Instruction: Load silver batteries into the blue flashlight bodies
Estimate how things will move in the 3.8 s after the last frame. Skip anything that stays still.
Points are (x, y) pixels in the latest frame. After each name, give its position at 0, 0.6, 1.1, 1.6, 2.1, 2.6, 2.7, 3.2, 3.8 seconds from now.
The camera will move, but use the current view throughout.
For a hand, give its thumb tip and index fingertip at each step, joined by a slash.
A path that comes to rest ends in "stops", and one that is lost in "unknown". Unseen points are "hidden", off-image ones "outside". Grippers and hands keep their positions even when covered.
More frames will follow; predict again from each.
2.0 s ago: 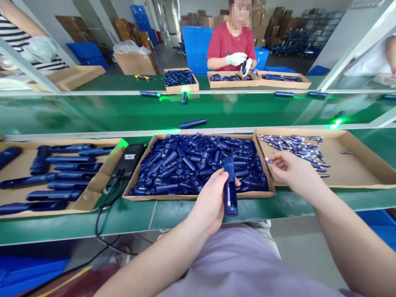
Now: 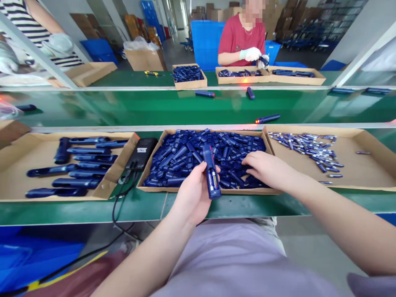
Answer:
blue flashlight body: (211, 172) (218, 173) (222, 173) (230, 175) (229, 173) (229, 185) (227, 186) (215, 178) (220, 181)
silver battery: (215, 179) (220, 184) (224, 183) hidden hidden hidden hidden hidden hidden
blue battery cover: hidden (254, 166) (249, 166) (231, 188) (226, 186) (223, 197) (220, 199) (214, 192) (215, 193)
left hand: (207, 161)/(216, 164) (215, 165)/(222, 170) (220, 168)/(226, 171) (229, 173)/(234, 176) (221, 169)/(234, 173) (227, 181)/(236, 186) (224, 181)/(233, 186) (209, 172)/(222, 179) (221, 179)/(229, 184)
right hand: (250, 170)/(244, 166) (252, 168)/(255, 167) (249, 166)/(246, 165) (235, 186)/(228, 179) (232, 185)/(224, 166) (233, 163)/(230, 150) (228, 162)/(226, 151) (221, 184)/(218, 180) (244, 161)/(238, 148)

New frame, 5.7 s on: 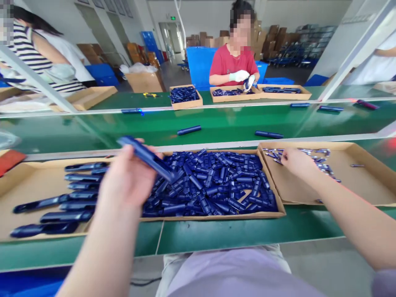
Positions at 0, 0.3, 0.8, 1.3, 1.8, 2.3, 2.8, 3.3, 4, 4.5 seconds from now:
blue flashlight body: hidden (230, 196) (222, 195) (230, 211) (232, 198) (231, 203) (237, 202) (232, 202) (228, 195) (241, 195)
silver battery: hidden (247, 210) (234, 212) (235, 230) hidden hidden hidden hidden hidden hidden
silver battery: hidden hidden hidden (273, 162) (244, 206) (235, 213) hidden hidden hidden hidden
silver battery: hidden hidden hidden hidden hidden hidden (250, 216) (235, 221) (228, 213) hidden
blue battery cover: hidden hidden hidden hidden hidden hidden hidden hidden (253, 182) (242, 223)
right hand: (282, 158)/(282, 159) (261, 211)/(255, 207) (246, 241)/(233, 224) (277, 170)/(277, 170) (250, 215)/(252, 222) (272, 157)/(267, 157) (253, 211)/(251, 207) (246, 235)/(233, 218) (257, 184)/(255, 185) (252, 217)/(239, 226)

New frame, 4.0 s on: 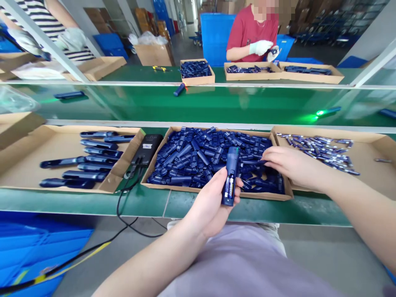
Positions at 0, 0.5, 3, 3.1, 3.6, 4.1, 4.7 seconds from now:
blue flashlight body: (231, 176) (244, 177) (257, 116) stops
blue flashlight body: hidden hidden (91, 114) (132, 138) (232, 181) (241, 183) (250, 192)
silver battery: hidden hidden hidden hidden (282, 133) (262, 187) (251, 210)
blue battery cover: (260, 163) (245, 196) hidden hidden hidden hidden hidden
left hand: (229, 170)/(235, 175) (243, 174)/(249, 181) (83, 107)/(91, 107) (119, 115)/(138, 119) (237, 162)/(242, 162) (235, 165)/(250, 164) (245, 173)/(261, 179)
right hand: (264, 165)/(261, 166) (257, 191)/(242, 199) (272, 130)/(268, 130) (274, 121)/(273, 120) (283, 136)/(287, 138) (267, 197)/(261, 192) (264, 202)/(254, 199)

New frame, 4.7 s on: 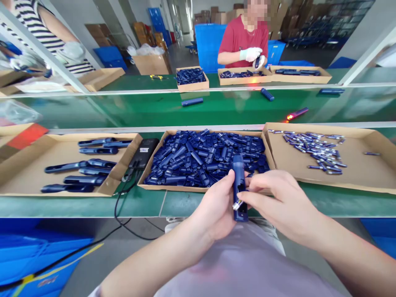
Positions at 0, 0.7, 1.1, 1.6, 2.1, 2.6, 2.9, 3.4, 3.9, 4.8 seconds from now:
blue flashlight body: (239, 187) (236, 184) (225, 180) (229, 187) (241, 192) (235, 188) (238, 190) (241, 185) (217, 176) (230, 177)
silver battery: (238, 204) (241, 194) (228, 190) (225, 194) (239, 196) (232, 189) (235, 193) hidden hidden hidden
silver battery: hidden hidden hidden (312, 167) (247, 192) (238, 190) hidden hidden hidden hidden
silver battery: hidden hidden hidden hidden hidden hidden (315, 160) (247, 194) (218, 189) hidden
blue battery cover: hidden hidden hidden hidden hidden hidden hidden hidden (254, 168) (228, 194)
left hand: (234, 170)/(249, 174) (230, 170)/(246, 175) (221, 169)/(234, 169) (228, 170)/(242, 176) (242, 173)/(251, 184) (236, 172)/(249, 181) (237, 174)/(250, 181) (242, 173)/(250, 175) (222, 173)/(227, 177) (229, 178)/(237, 170)
right hand: (250, 195)/(242, 194) (247, 199)/(240, 193) (236, 218)/(227, 194) (312, 162)/(311, 165) (257, 205)/(249, 208) (288, 164)/(280, 162) (320, 162)/(317, 159) (250, 191)/(244, 187) (252, 174)/(245, 168) (236, 189)/(230, 194)

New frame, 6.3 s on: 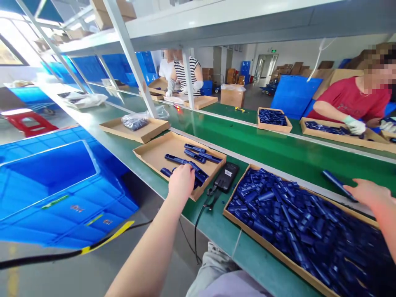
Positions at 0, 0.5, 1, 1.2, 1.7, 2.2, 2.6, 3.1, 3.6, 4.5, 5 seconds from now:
blue flashlight body: hidden hidden (274, 176) (358, 263) (377, 272) (349, 257) (379, 289) outside outside outside outside

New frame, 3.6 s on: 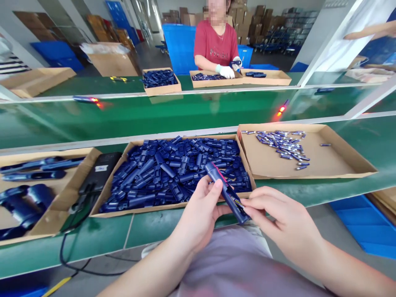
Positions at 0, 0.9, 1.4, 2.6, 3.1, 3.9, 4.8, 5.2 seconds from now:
blue flashlight body: (226, 192) (222, 193) (219, 198) (210, 203) (202, 195) (208, 192) (206, 193) (217, 158)
silver battery: (240, 205) (227, 196) (217, 202) hidden hidden hidden hidden hidden
silver battery: hidden hidden (286, 156) (211, 210) (202, 209) hidden hidden hidden
blue battery cover: hidden hidden hidden hidden (233, 165) (207, 210) (202, 209) (212, 169)
left hand: (222, 180)/(225, 181) (219, 179)/(223, 182) (216, 180)/(228, 184) (213, 183)/(219, 197) (198, 185)/(213, 185) (204, 186)/(214, 182) (206, 191)/(218, 192) (161, 215)/(179, 202)
right hand: (248, 207)/(242, 208) (237, 208)/(226, 208) (290, 157)/(288, 157) (229, 233)/(210, 225) (239, 164)/(238, 165) (213, 198)/(204, 202) (218, 176)/(217, 153) (215, 142)/(218, 147)

